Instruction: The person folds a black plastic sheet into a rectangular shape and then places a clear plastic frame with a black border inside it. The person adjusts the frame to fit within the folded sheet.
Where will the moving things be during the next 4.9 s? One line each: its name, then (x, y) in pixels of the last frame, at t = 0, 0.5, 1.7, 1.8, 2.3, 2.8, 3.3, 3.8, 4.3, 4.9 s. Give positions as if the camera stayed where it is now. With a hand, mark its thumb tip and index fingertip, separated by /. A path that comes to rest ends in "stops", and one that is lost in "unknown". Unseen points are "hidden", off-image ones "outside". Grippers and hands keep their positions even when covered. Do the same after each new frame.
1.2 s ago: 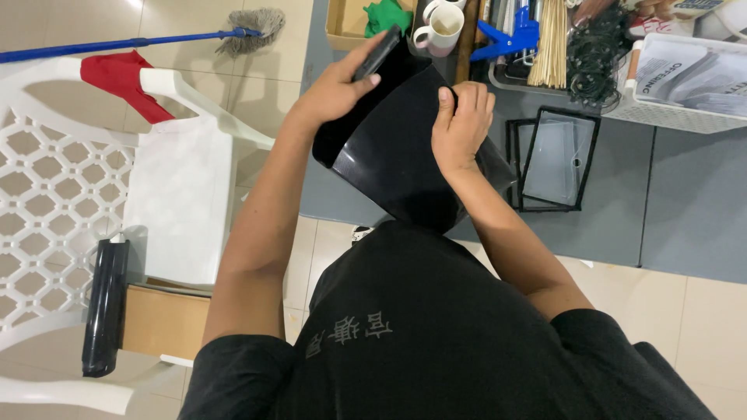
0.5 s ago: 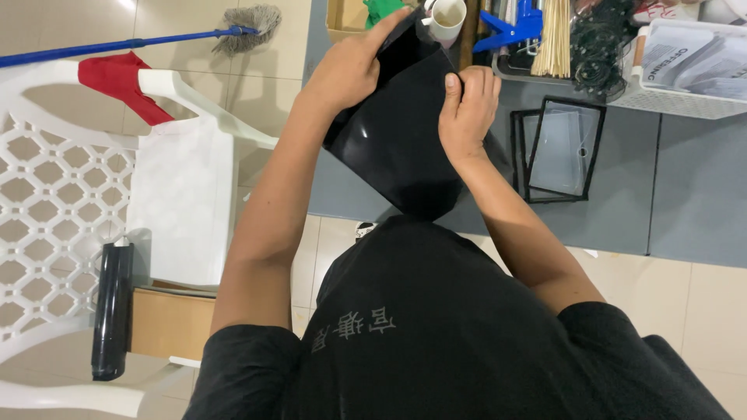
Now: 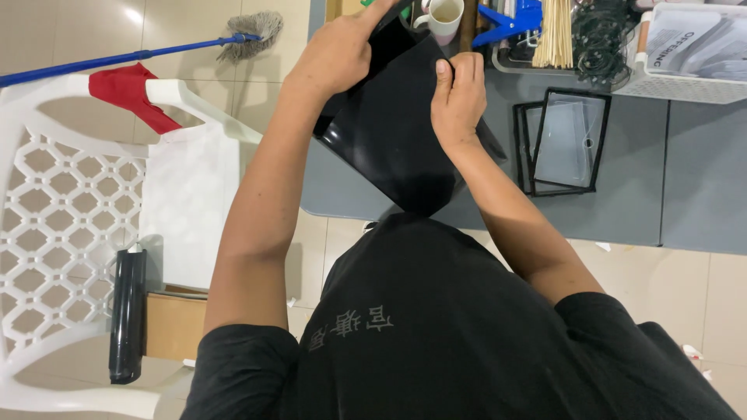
black plastic sheet: (394, 123) (395, 125) (395, 124) (395, 124) (397, 125) (402, 122) (406, 121) (412, 128) (411, 129) (419, 134)
clear plastic frame with black border: (376, 28) (368, 34) (364, 33) (366, 34) (372, 42) (377, 49) (385, 51) (396, 54) (400, 48) (410, 54)
left hand: (359, 43)/outside (352, 49)/outside (342, 53)/outside (346, 54)/outside (348, 62)/(394, 8) (352, 65)/(399, 14) (362, 70)/(408, 20) (376, 77)/(421, 26) (376, 77)/(419, 28) (417, 91)/(438, 45)
right hand: (441, 61)/(449, 66) (442, 62)/(451, 65) (444, 61)/(452, 66) (443, 62)/(452, 66) (448, 60)/(455, 65) (456, 54)/(463, 63) (452, 56)/(459, 64) (452, 54)/(457, 58) (443, 52)/(447, 49) (452, 66)/(456, 37)

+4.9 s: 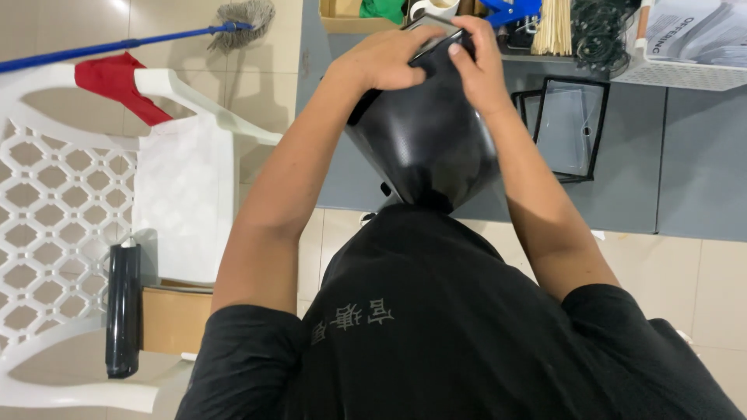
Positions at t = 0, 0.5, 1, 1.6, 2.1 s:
black plastic sheet: (420, 123) (418, 122) (411, 127) (398, 154) (393, 154)
clear plastic frame with black border: (411, 40) (387, 50) (385, 51) (391, 78) (386, 79)
left hand: (419, 78)/(439, 30) (355, 103)/(334, 93) (349, 87)/(330, 75) (349, 81)/(344, 76) (359, 88)/(344, 63)
right hand: (453, 52)/(458, 22) (451, 37)/(455, 19) (450, 39)/(453, 25) (444, 84)/(449, 76) (439, 83)/(440, 76)

